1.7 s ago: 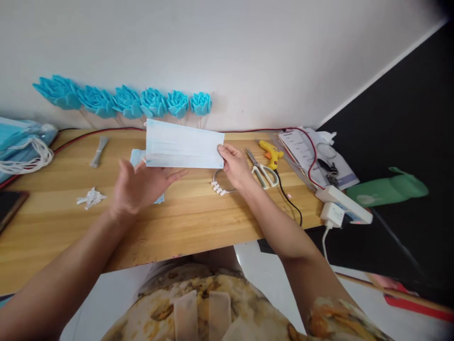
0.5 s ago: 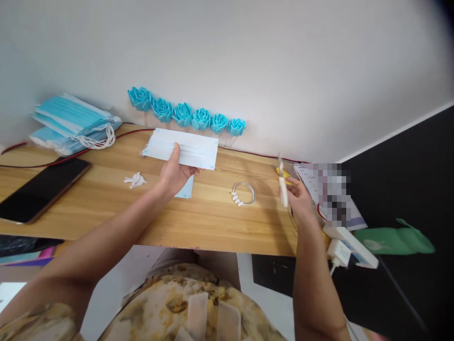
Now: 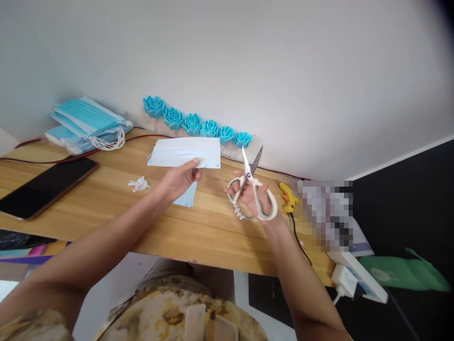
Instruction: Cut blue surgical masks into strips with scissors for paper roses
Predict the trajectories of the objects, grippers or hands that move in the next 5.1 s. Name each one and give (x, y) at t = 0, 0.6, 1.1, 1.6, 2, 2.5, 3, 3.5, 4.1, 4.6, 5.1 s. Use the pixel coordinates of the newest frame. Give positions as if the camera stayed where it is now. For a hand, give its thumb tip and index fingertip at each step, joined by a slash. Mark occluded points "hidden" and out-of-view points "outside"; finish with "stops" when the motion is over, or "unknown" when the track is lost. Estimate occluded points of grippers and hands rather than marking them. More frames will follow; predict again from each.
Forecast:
pale blue surgical mask without ear loops: (186, 152) (187, 155) (189, 161) (184, 162) (186, 163) (186, 163) (186, 163) (186, 163) (186, 163) (188, 163) (188, 167)
white-handled scissors: (251, 182) (221, 190) stops
left hand: (203, 157)/(199, 164) (208, 161)/(203, 170) (212, 172)/(202, 186) (212, 173)/(202, 187) (212, 174)/(203, 188) (212, 174)/(203, 187) (212, 173)/(202, 187) (212, 171)/(202, 187) (211, 173)/(202, 187) (211, 173)/(204, 186) (215, 178)/(206, 189)
right hand: (262, 182)/(237, 175) (223, 198)/(207, 186) (224, 196)/(210, 183) (224, 198)/(211, 183) (223, 197)/(211, 183) (223, 197)/(211, 185) (221, 196)/(210, 188) (219, 195)/(210, 188) (222, 197)/(210, 185) (224, 196)/(211, 187) (222, 197)/(212, 195)

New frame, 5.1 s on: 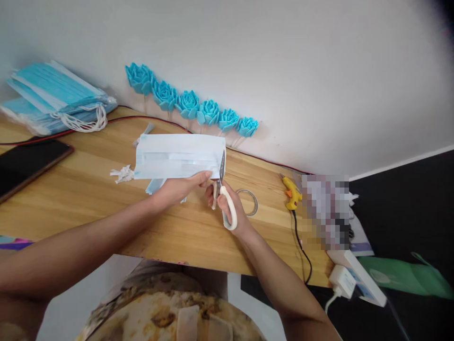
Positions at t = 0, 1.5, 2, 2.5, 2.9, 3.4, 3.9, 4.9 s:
pale blue surgical mask without ear loops: (180, 156) (183, 155) (183, 152) (187, 158) (187, 159) (188, 158) (181, 156) (202, 138)
white-handled scissors: (222, 187) (224, 186) (225, 185) (227, 184) (227, 184) (228, 184) (223, 186) (239, 178)
left hand: (213, 172)/(201, 184) (209, 167)/(202, 176) (204, 160)/(195, 174) (209, 167)/(199, 182) (208, 167)/(199, 183) (210, 168)/(200, 185) (208, 165)/(199, 178) (158, 115)/(203, 126)
right hand: (219, 195)/(208, 191) (219, 190)/(213, 195) (223, 191)/(212, 192) (225, 189)/(214, 192) (223, 187)/(218, 195) (223, 186)/(219, 190) (218, 190)/(214, 196) (236, 180)/(230, 189)

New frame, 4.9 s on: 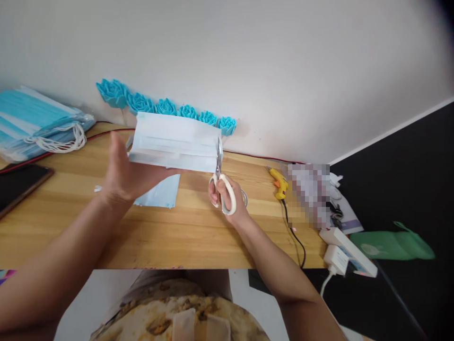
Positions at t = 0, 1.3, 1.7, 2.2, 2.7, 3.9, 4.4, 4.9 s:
pale blue surgical mask without ear loops: (176, 143) (161, 199) (163, 199) (160, 198) (159, 196) (159, 199) stops
white-handled scissors: (220, 176) (204, 194) stops
left hand: (124, 127)/(177, 132) (185, 180)/(176, 186) (185, 179)/(178, 186) (183, 175)/(174, 186) (179, 169)/(164, 186) (185, 183)/(178, 188) stops
right hand: (216, 178)/(214, 188) (199, 202)/(203, 204) (199, 201)/(198, 203) (196, 201)/(202, 205) (197, 206)/(202, 205) (198, 207)/(198, 208) stops

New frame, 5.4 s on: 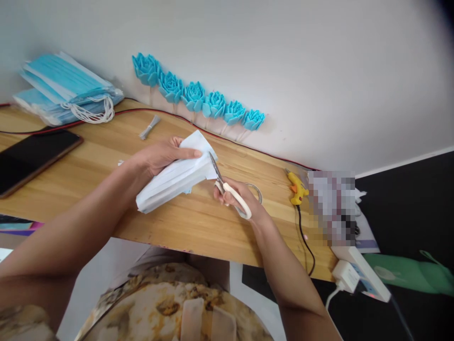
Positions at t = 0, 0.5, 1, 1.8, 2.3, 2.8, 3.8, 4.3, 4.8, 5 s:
pale blue surgical mask without ear loops: (177, 174) (181, 185) stops
left hand: (205, 158)/(201, 161) (210, 173)/(201, 176) (212, 178)/(202, 179) (211, 174)/(202, 177) (211, 175)/(200, 177) (210, 170)/(200, 174) (212, 161)/(204, 172) (212, 167)/(207, 172) (216, 169)/(207, 179) (216, 170)/(208, 181)
right hand: (223, 193)/(215, 195) (223, 195)/(216, 196) (221, 195)/(214, 195) (218, 193)/(218, 198) (218, 192)/(219, 199) (216, 191)/(219, 198) (222, 192)/(215, 194) (224, 190)/(216, 195) (216, 192)/(207, 182) (217, 191)/(208, 185)

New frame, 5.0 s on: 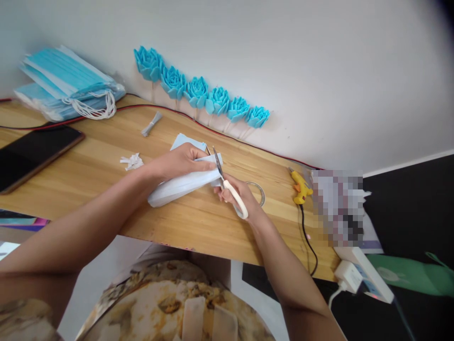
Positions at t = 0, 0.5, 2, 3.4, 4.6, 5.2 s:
pale blue surgical mask without ear loops: (186, 182) (185, 183) (205, 144) (153, 111) (236, 149) (235, 148)
white-handled scissors: (226, 183) (226, 183) (249, 169) (233, 193) (258, 167) (260, 169)
left hand: (220, 168)/(211, 179) (219, 168)/(208, 178) (186, 123)/(189, 123) (180, 115)/(172, 120) (220, 156)/(217, 152) (217, 154)/(210, 150)
right hand: (220, 190)/(211, 183) (216, 188)/(219, 194) (250, 164)/(238, 176) (246, 198)/(212, 189) (242, 168)/(242, 160) (242, 171)/(241, 165)

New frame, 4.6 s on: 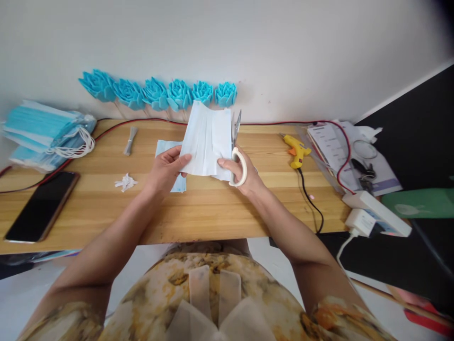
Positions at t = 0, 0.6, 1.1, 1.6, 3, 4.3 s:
pale blue surgical mask without ear loops: (208, 142) (206, 141) (204, 163) (198, 176) (204, 188) (171, 142)
white-handled scissors: (236, 152) (237, 153) (232, 152) (232, 154) (232, 153) (225, 160)
left hand: (193, 155)/(192, 150) (189, 155)/(184, 151) (201, 165)/(199, 157) (194, 155)/(191, 164) (210, 174)/(211, 168) (184, 148)/(184, 141)
right hand: (218, 159)/(219, 149) (219, 162)/(219, 154) (217, 161)/(219, 154) (217, 163)/(218, 154) (215, 164)/(219, 148) (208, 174)/(213, 153)

